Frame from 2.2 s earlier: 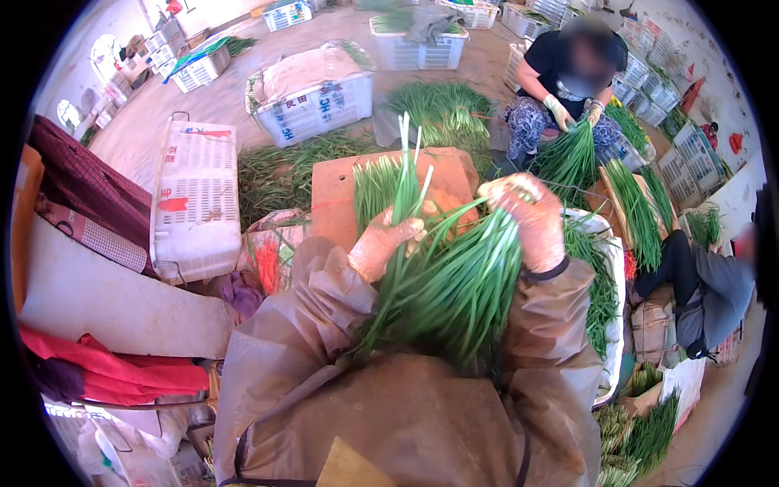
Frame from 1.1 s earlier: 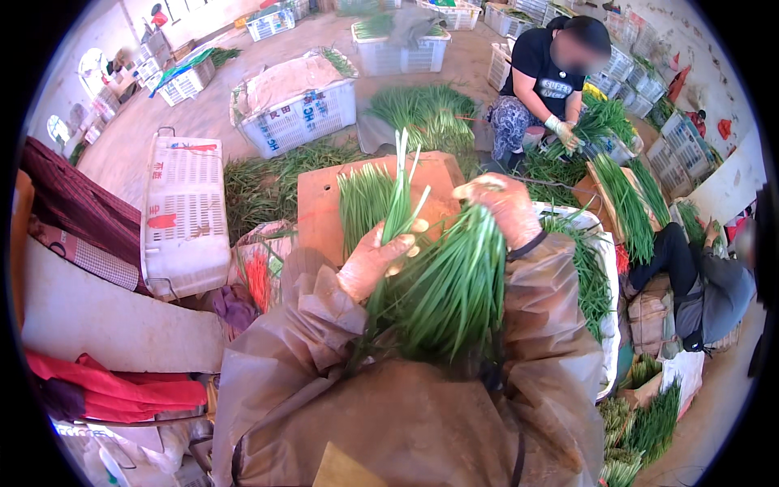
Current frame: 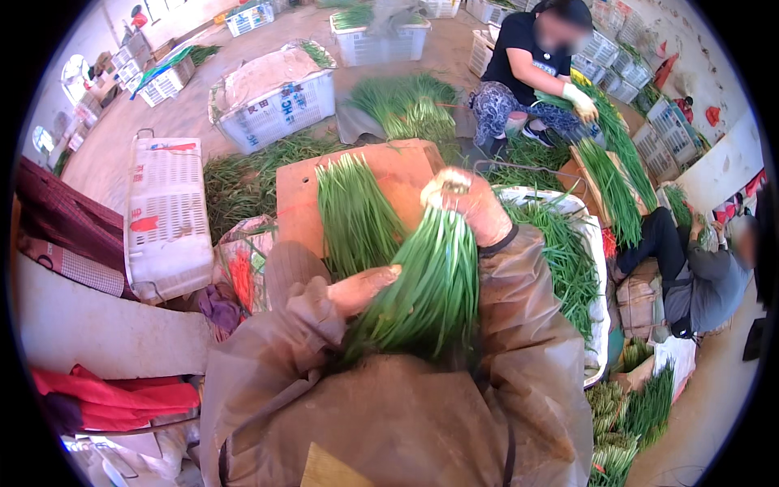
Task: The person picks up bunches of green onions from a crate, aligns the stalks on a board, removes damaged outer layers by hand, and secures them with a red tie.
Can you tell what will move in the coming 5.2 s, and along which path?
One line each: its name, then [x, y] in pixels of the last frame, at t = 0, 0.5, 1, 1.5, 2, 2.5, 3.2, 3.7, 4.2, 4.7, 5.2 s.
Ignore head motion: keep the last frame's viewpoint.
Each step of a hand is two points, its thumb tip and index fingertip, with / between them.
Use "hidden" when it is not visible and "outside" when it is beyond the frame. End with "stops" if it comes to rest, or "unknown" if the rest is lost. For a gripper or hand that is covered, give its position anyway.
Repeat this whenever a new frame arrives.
large bunch of green onions: [428, 278] [376, 256] [365, 252] [353, 179] [374, 245] [367, 238] [360, 231] [397, 215] [378, 256] [361, 201] [356, 220]
left hand: [394, 274]/[405, 285] [366, 182]/[389, 157] [361, 185]/[366, 153] [434, 262]/[436, 260] [422, 336]/[429, 330] [415, 329]/[427, 324] [414, 312]/[421, 308] [473, 310]/[470, 306] [382, 213]/[377, 181] [336, 181]/[329, 175] [314, 187]/[301, 184]
right hand: [437, 195]/[433, 191] [353, 159]/[342, 146] [388, 104]/[371, 105] [498, 203]/[488, 197] [473, 233]/[465, 219] [411, 218]/[413, 224] [520, 169]/[525, 164] [519, 207]/[518, 188] [396, 281]/[398, 206] [346, 192]/[360, 170] [370, 176]/[388, 168]

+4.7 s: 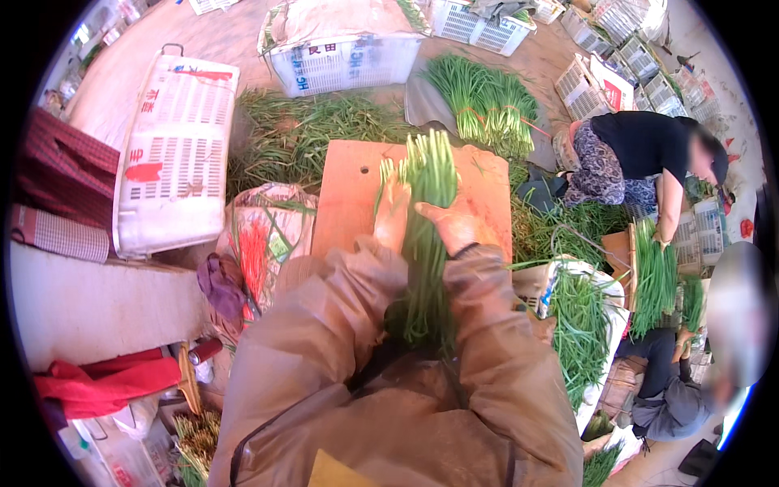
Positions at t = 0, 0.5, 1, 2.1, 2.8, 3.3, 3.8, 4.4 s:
large bunch of green onions: [428, 225] [412, 240] [419, 242] [422, 236] [392, 237] [392, 233] [392, 245] [410, 224]
left hand: [407, 192]/[397, 176] [375, 185]/[356, 172] [429, 231]/[381, 203] [428, 237]/[376, 210] [351, 207]/[352, 202] [328, 199]/[320, 199] [407, 208]/[407, 205] [445, 208]/[448, 203]
right hand: [416, 212]/[438, 186] [445, 194]/[462, 186] [417, 245]/[437, 209] [446, 199]/[442, 201] [393, 221]/[437, 194] [391, 220]/[436, 194] [387, 226]/[411, 197] [408, 231]/[434, 207]

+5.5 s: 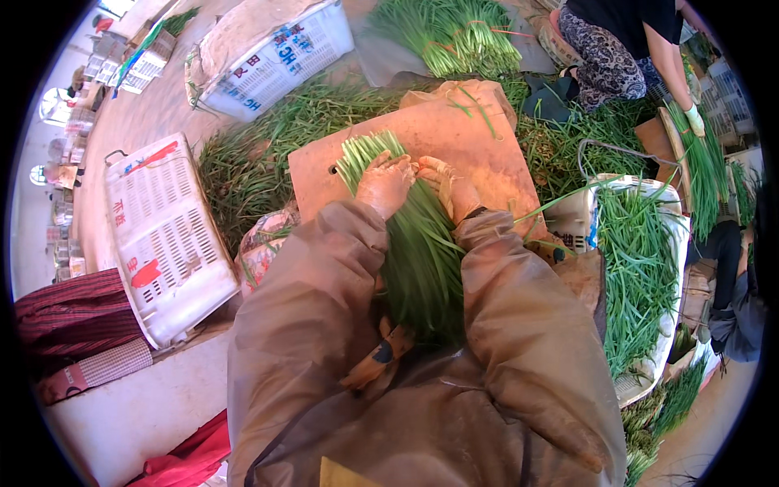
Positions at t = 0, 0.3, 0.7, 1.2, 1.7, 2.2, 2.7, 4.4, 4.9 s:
large bunch of green onions: [414, 231] [408, 231] [407, 238] [417, 234] [421, 227] [421, 229] [442, 241] [432, 234] [423, 244]
red tie: [415, 166] [414, 163] [419, 165] [414, 164] [405, 168] [393, 179] [396, 173] [473, 229] [466, 232]
left hand: [411, 179]/[412, 172] [407, 171]/[402, 164] [407, 173]/[402, 164] [414, 169]/[405, 160] [421, 193]/[404, 168] [384, 202]/[387, 191] [408, 240]/[428, 208] [393, 240]/[389, 216] [398, 250]/[369, 183]
right hand: [428, 168]/[420, 160] [417, 171]/[416, 172] [423, 165]/[421, 167] [424, 161]/[416, 159] [433, 140]/[427, 139] [445, 150]/[450, 148] [465, 256]/[467, 196] [387, 318]/[378, 313] [465, 259]/[463, 271]

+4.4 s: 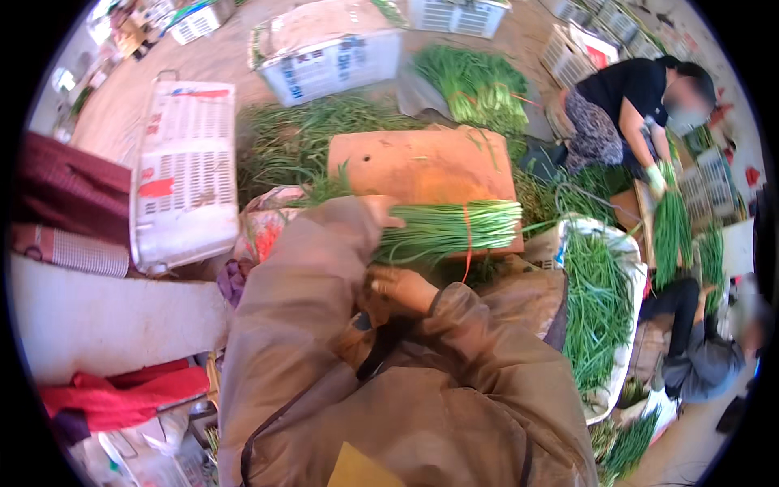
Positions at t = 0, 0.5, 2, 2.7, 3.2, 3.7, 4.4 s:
large bunch of green onions: [432, 229] [427, 227] [447, 151] [442, 281] [424, 370] [521, 290] [503, 238]
red tie: [467, 231] [467, 221] [418, 125] [382, 233] [425, 328] [461, 263] [490, 202]
left hand: [400, 225]/[400, 208] [412, 223]/[406, 164] [427, 163]/[416, 120] [354, 295]/[433, 163] [375, 362]/[418, 254] [496, 289]/[474, 217] [473, 207]/[485, 186]
right hand: [382, 285]/[374, 281] [457, 251]/[453, 263] [530, 297]/[519, 289] [565, 331]/[571, 315] [511, 310]/[515, 296] [479, 308]/[542, 251] [503, 318]/[554, 255]

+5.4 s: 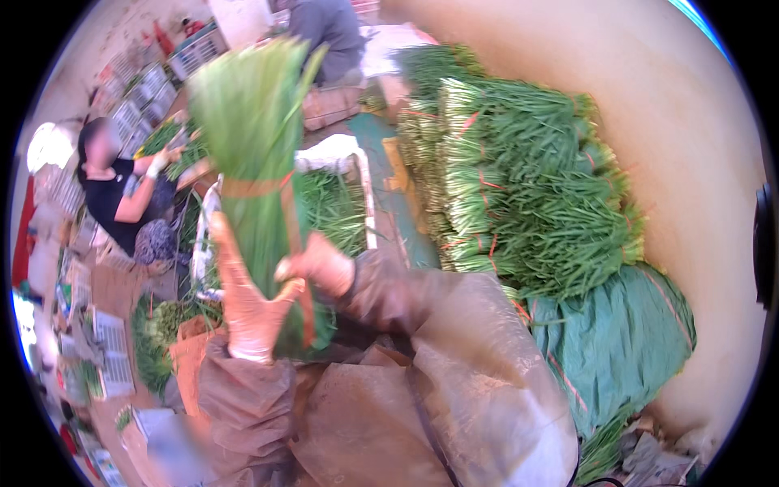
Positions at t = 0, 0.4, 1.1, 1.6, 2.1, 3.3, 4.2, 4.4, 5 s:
large bunch of green onions: [262, 201] [534, 163] [444, 148] [444, 148] [444, 148] hidden hidden hidden hidden
red tie: [256, 187] [564, 128] hidden hidden hidden hidden hidden hidden hidden
small bunch of green onions: hidden hidden [343, 236] [338, 241] [319, 247] [306, 124] [189, 413] [192, 393] [183, 379]
left hand: [292, 282]/[220, 222] [206, 312]/[196, 290] [251, 406]/[246, 397] [263, 389]/[263, 384] [251, 322]/[242, 308] [356, 255]/[359, 236] [182, 411]/[173, 387] [170, 398]/[172, 383] [193, 396]/[180, 368]
right hand: [276, 267]/[264, 240] [562, 154]/[560, 154] [359, 234]/[357, 212] [364, 251]/[350, 217] [343, 230]/[350, 219] [341, 68]/[320, 58] [167, 400]/[111, 388] [220, 386]/[189, 366] [184, 382]/[178, 373]

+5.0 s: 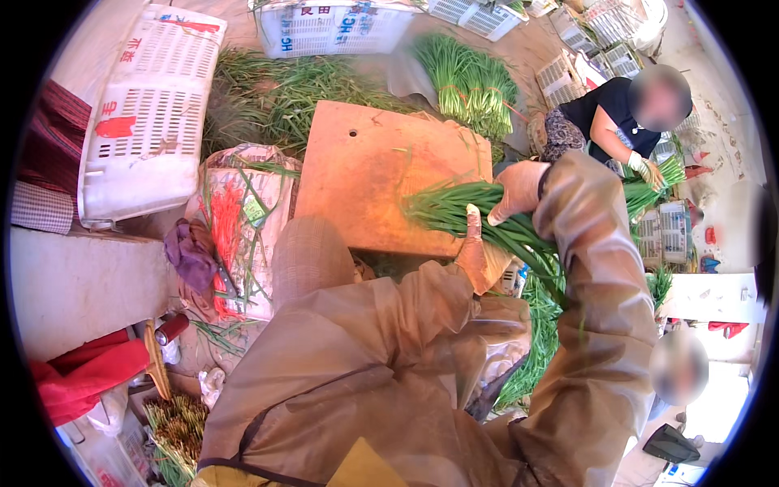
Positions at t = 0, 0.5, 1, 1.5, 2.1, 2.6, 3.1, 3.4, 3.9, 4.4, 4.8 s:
small bunch of green onions: [499, 217] [454, 230] [382, 308] [380, 309] [365, 318] [362, 298] [342, 298] [338, 317] [336, 313] [303, 290] [357, 327]
left hand: [468, 205]/[502, 204] [454, 270]/[460, 253] [330, 380]/[370, 316] [330, 377]/[348, 326] [315, 378]/[332, 341] [287, 311]/[315, 266] [283, 280]/[336, 260] [296, 289]/[361, 276] [280, 283]/[344, 277] [234, 286]/[275, 251] [318, 406]/[343, 368]
right hand: [498, 222]/[503, 203] [470, 273]/[476, 242] [577, 203]/[567, 192] [469, 250]/[488, 252] [494, 254]/[498, 252] [524, 356]/[497, 356] [528, 320]/[518, 287] [428, 303]/[418, 284] [420, 314]/[420, 286] [493, 275]/[497, 265] [478, 239]/[470, 225]

